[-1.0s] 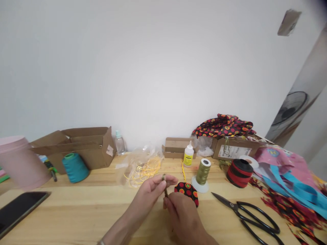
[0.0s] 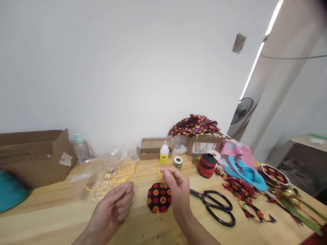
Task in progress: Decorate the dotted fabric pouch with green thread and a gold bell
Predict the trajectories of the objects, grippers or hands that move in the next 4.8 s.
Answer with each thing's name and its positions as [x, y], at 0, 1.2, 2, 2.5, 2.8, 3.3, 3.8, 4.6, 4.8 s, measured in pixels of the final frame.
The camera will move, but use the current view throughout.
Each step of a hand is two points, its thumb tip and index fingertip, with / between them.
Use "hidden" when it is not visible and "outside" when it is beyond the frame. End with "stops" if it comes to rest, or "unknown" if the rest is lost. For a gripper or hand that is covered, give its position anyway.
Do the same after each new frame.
olive green thread bundle: [124, 204] [131, 193] [118, 188] [110, 184] [110, 187] [106, 198] [119, 195] [120, 200] [119, 199]
black spool of red cord: [207, 165] [233, 178] [216, 163] [231, 185] [242, 146] [204, 169] stops
thin red cord strand: hidden hidden hidden [128, 186] [129, 182] [128, 201] [136, 189] [139, 196] [138, 202]
left hand: [131, 185]/[125, 195] [141, 187]/[143, 188] unknown
right hand: [164, 171]/[159, 173] [247, 162]/[234, 158] [236, 136]/[221, 138] [235, 163]/[221, 161] [268, 146]/[243, 140] [201, 162]/[202, 153] [141, 188]/[140, 192] [141, 194]/[140, 195] [142, 191]/[137, 185]

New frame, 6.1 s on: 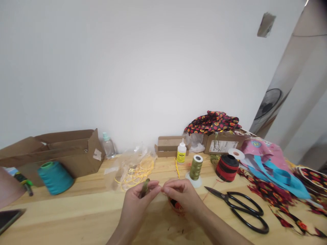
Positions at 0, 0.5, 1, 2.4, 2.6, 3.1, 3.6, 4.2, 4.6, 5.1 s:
olive green thread bundle: [145, 189] [147, 190] [143, 187] [168, 166] [172, 157] [170, 161] [158, 157] [151, 155] [132, 154] [156, 163]
thin red cord strand: [162, 189] [165, 189] [161, 200] [183, 170] [183, 163] [183, 167] [173, 163] [169, 164] [159, 166] [167, 177]
left hand: [161, 187]/[157, 184] [161, 190]/[160, 187] [157, 186]/[155, 182] [183, 169]/[180, 172] [185, 161]/[182, 167] [181, 164]/[178, 171] [169, 160]/[168, 164] [156, 158]/[152, 164] [140, 158]/[136, 162] [158, 168]/[150, 176]
right hand: [164, 189]/[162, 195] [176, 179]/[175, 189] [187, 168]/[188, 178] [186, 167]/[186, 172] [189, 164]/[184, 162] [186, 165]/[178, 174] [181, 167]/[174, 176] [183, 170]/[185, 183] [182, 175]/[184, 188] [186, 173]/[176, 166]

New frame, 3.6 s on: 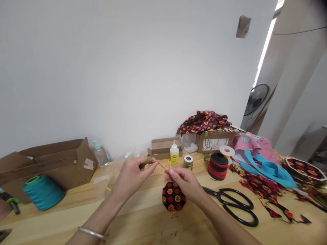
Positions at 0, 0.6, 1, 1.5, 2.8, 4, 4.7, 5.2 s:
olive green thread bundle: [147, 162] [140, 160] [121, 161] [144, 169] [151, 181] [144, 196] [148, 210] [147, 211]
thin red cord strand: [162, 167] [159, 168] [150, 170] [155, 181] [162, 183] [158, 189] [154, 199] [153, 199]
left hand: [157, 164]/[157, 168] [145, 163]/[142, 170] [129, 165]/[127, 169] [145, 173]/[138, 182] [161, 185]/[157, 194] [146, 185]/[154, 203] [148, 199]/[155, 220] [148, 197]/[152, 214]
right hand: [170, 170]/[165, 179] [174, 172]/[177, 185] [174, 178]/[176, 190] [174, 175]/[163, 169] [164, 181]/[161, 190] [161, 189]/[159, 196] [154, 197]/[151, 203] [152, 200]/[155, 204]

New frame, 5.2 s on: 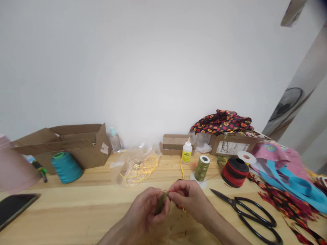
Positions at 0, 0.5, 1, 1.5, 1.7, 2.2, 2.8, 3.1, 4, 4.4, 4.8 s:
olive green thread bundle: [160, 203] [168, 194] [164, 186] [165, 188] [167, 189] [172, 190] [172, 193] [172, 194] [178, 197] [181, 199] [178, 200]
thin red cord strand: [167, 193] [172, 187] [174, 180] [172, 182] [171, 184] [172, 184] [174, 185] [175, 185] [174, 183] [178, 179] [179, 177]
left hand: [162, 190]/[166, 208] [168, 188]/[166, 203] [163, 181]/[162, 196] [166, 183]/[165, 197] [168, 185]/[165, 198] [171, 191]/[169, 208] [175, 201]/[178, 211] [170, 195]/[169, 211] [167, 185]/[171, 181] [184, 184]/[190, 176] [186, 181]/[192, 181]
right hand: [166, 194]/[168, 198] [171, 187]/[173, 192] [176, 177]/[173, 183] [177, 182]/[171, 183] [175, 184]/[169, 186] [176, 177]/[170, 182] [169, 188]/[169, 197] [176, 176]/[175, 184] [178, 180]/[174, 186] [177, 174]/[172, 178] [177, 172]/[173, 176]

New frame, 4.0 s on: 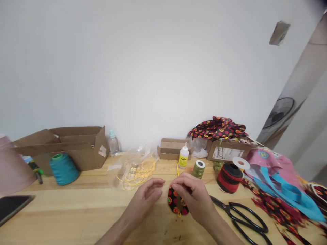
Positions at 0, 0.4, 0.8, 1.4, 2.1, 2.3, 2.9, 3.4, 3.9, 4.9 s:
olive green thread bundle: [173, 200] [176, 201] [173, 203] [166, 208] [152, 212] [152, 228] [155, 234] [155, 234] [156, 231] [156, 224]
thin red cord strand: [170, 186] [174, 182] [175, 181] [172, 180] [166, 190] [172, 196] [177, 205] [177, 206] [171, 205] [173, 201]
left hand: [163, 188]/[167, 185] [180, 187]/[186, 180] [181, 184]/[187, 185] [176, 181]/[180, 191] [168, 186]/[166, 200] [175, 202]/[169, 217] [178, 210]/[175, 221] [176, 210]/[176, 213] [177, 208]/[176, 215] [173, 199]/[173, 206]
right hand: [174, 183]/[170, 189] [173, 177]/[168, 181] [173, 175]/[169, 179] [172, 175]/[168, 179] [175, 191]/[175, 200] [174, 187]/[172, 191] [179, 192]/[181, 205] [180, 198]/[179, 199] [174, 206]/[171, 205] [177, 198]/[175, 209]

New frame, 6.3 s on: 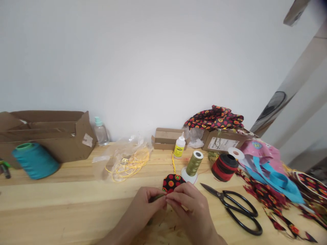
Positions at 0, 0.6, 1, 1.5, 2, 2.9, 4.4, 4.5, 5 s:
olive green thread bundle: [150, 220] [149, 218] [150, 222] [147, 224] [149, 225] [154, 202] [151, 201] [152, 200] [162, 201]
thin red cord strand: [167, 195] [166, 193] [168, 194] [166, 197] [169, 198] [164, 206] [155, 209] [156, 204] [170, 179]
left hand: [171, 198]/[172, 206] [168, 192]/[169, 201] [170, 193]/[166, 205] [170, 197]/[167, 210] [169, 198]/[169, 207] [163, 182]/[167, 198] [161, 181]/[160, 198] [161, 181]/[160, 198] [153, 176]/[175, 198]
right hand: [172, 197]/[166, 199] [173, 198]/[164, 191] [173, 195]/[165, 194] [170, 198]/[165, 199] [174, 192]/[174, 201] [174, 215]/[172, 225] [161, 217]/[157, 229] [163, 211]/[161, 223] [172, 176]/[172, 183]

